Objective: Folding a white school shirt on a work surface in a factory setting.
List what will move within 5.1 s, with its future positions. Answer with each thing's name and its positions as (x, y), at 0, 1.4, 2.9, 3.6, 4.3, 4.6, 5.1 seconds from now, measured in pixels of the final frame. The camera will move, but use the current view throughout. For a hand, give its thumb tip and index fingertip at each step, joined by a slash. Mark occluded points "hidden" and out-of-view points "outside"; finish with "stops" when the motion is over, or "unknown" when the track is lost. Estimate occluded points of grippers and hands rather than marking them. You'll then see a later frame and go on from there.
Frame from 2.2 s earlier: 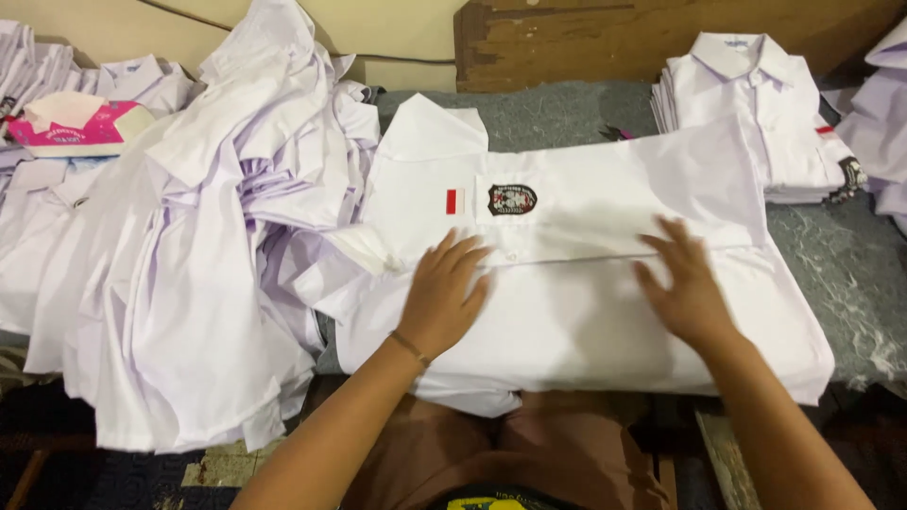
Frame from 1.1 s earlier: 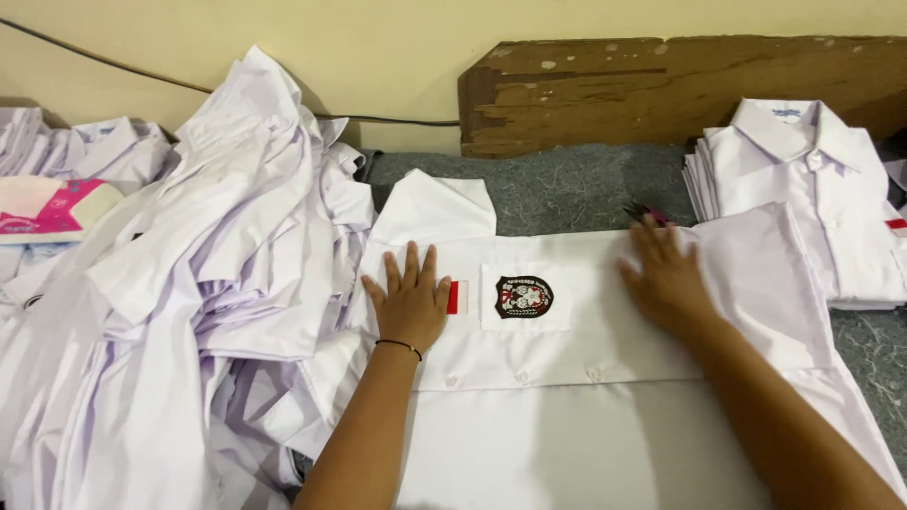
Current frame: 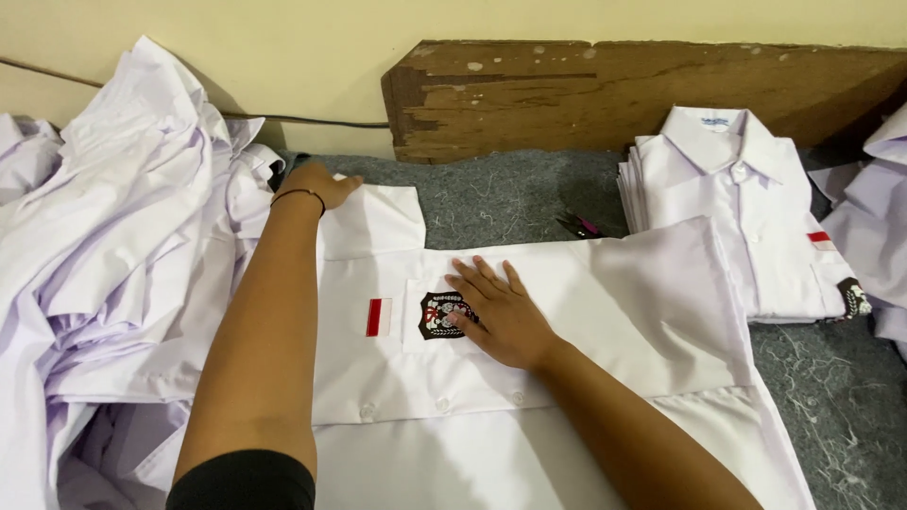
left hand: (362, 181)/(326, 179) (388, 146)/(387, 139) (421, 151)/(421, 148) (476, 213)/(444, 184) (413, 218)/(384, 180) (403, 184)/(371, 162) (445, 296)/(442, 262)

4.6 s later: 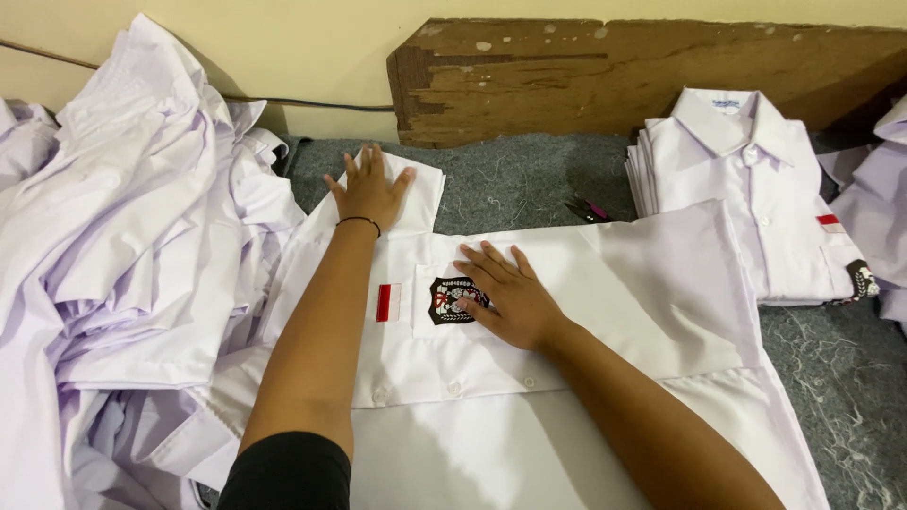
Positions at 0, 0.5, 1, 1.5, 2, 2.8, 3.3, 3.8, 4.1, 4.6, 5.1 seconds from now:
left hand: (411, 167)/(377, 146) (457, 280)/(452, 246) (370, 316)/(355, 279) (450, 446)/(424, 376) (360, 500)/(336, 425) outside/(392, 467) outside/(388, 473) outside/(387, 473) outside/(385, 474) outside/(385, 473) outside/(389, 467)
right hand: (458, 302)/(456, 267) (455, 305)/(465, 260) (572, 300)/(587, 261) (454, 445)/(468, 377) (602, 460)/(638, 394) outside/(412, 461) (687, 458)/(710, 407) (488, 494)/(489, 434) (506, 501)/(509, 429) (656, 449)/(668, 404) (526, 304)/(531, 269)

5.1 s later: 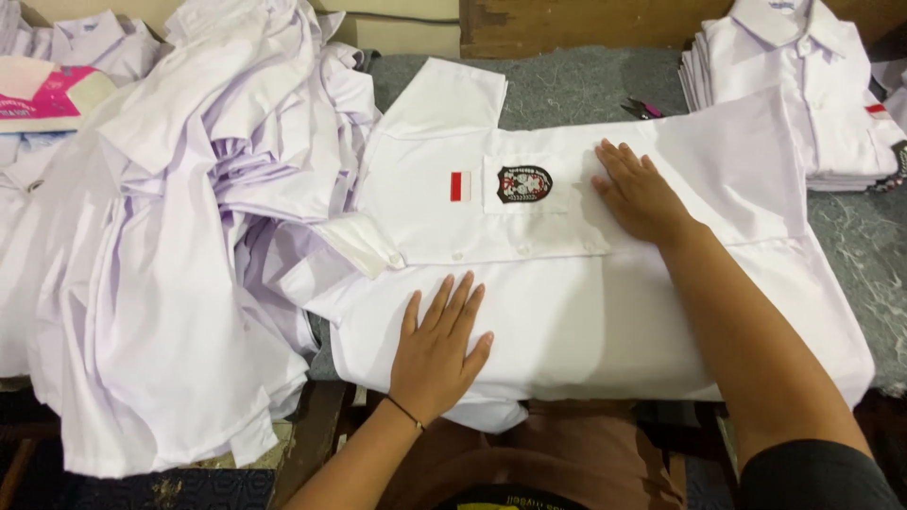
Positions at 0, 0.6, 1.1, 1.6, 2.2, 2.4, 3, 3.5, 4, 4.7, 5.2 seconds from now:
left hand: (490, 336)/(481, 289) (490, 329)/(483, 282) (491, 329)/(485, 282) (516, 333)/(511, 286) (399, 342)/(390, 299) (362, 349)/(369, 318) (461, 299)/(455, 266) (445, 266)/(437, 276) (524, 459)/(555, 412) (548, 489)/(576, 452) outside/(593, 469)
right hand: (593, 175)/(595, 151) (642, 145)/(661, 118) (652, 197)/(658, 162) (515, 333)/(509, 286) (735, 299)/(751, 260) (733, 294)/(757, 257) (596, 312)/(598, 276) (598, 312)/(598, 276) stops

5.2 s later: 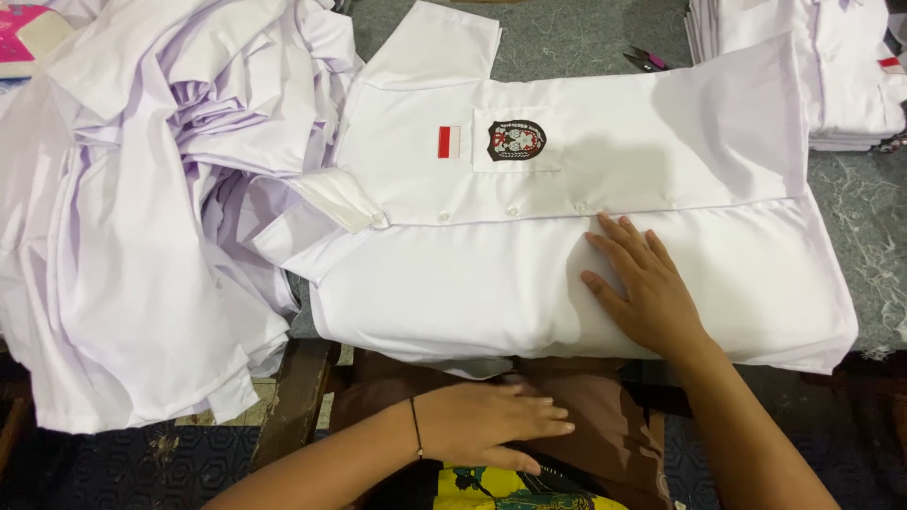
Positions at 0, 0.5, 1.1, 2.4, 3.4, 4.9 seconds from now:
left hand: (534, 471)/(572, 428) (545, 449)/(568, 397) (463, 279)/(443, 230) (448, 282)/(436, 229) (451, 280)/(439, 229) (349, 300)/(352, 272)
right hand: (589, 278)/(590, 236) (589, 277)/(589, 236) (584, 276)/(586, 239) (660, 243)/(691, 195) (696, 246)/(687, 218) (789, 176)/(807, 200)

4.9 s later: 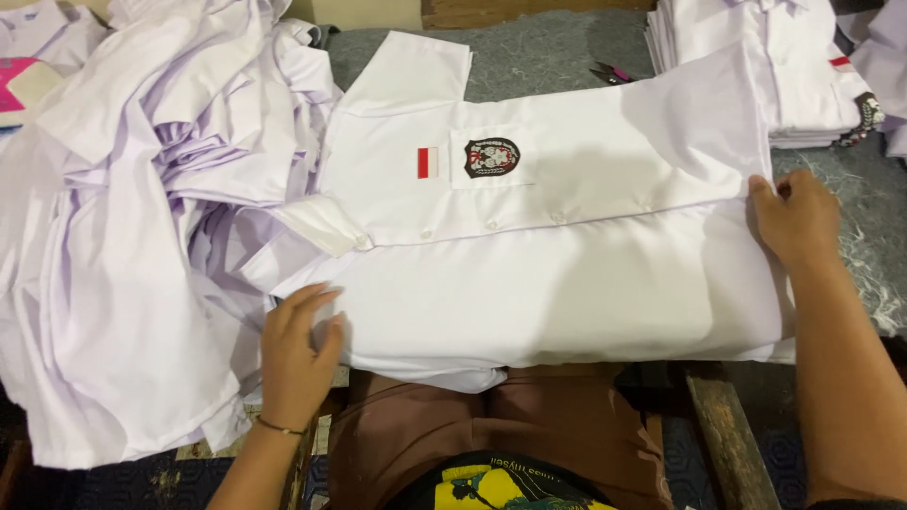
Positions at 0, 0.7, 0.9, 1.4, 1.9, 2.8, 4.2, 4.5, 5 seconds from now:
white short-sleeved school shirt with pocket badge: (556, 217) (568, 227) (584, 248) (568, 302) (553, 306) (551, 350) (548, 348) (554, 342) (552, 333)
left hand: (337, 318)/(339, 291) (303, 313)/(287, 293) (290, 292)/(279, 272) (304, 220)/(308, 192) (292, 286)/(271, 275) (353, 129)/(370, 131) (345, 225)/(339, 231) (317, 135)/(313, 132) (398, 340)/(392, 356)
right hand: (756, 175)/(776, 197) (826, 212)/(840, 227) (853, 266)/(858, 283) (725, 341)/(760, 362) (538, 164)/(555, 159) (666, 285)/(692, 310) (664, 111)/(682, 125) (691, 90)/(709, 100) (722, 283)/(708, 279)

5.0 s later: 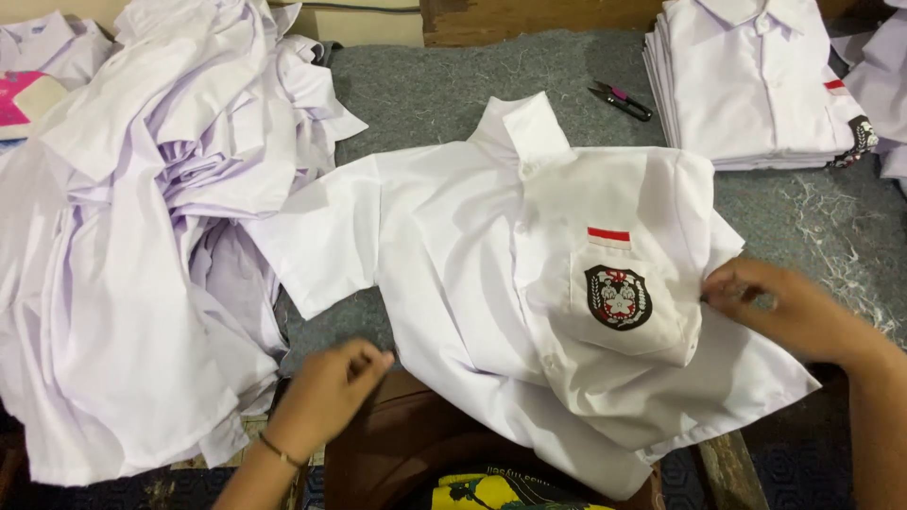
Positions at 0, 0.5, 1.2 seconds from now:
white short-sleeved school shirt with pocket badge: (547, 354) (547, 366) (514, 390)
left hand: (393, 360)/(387, 375) (430, 396)/(430, 403) (345, 419)/(337, 404)
right hand: (717, 305)/(703, 300) (686, 379)/(680, 310) (689, 509)/(675, 465)

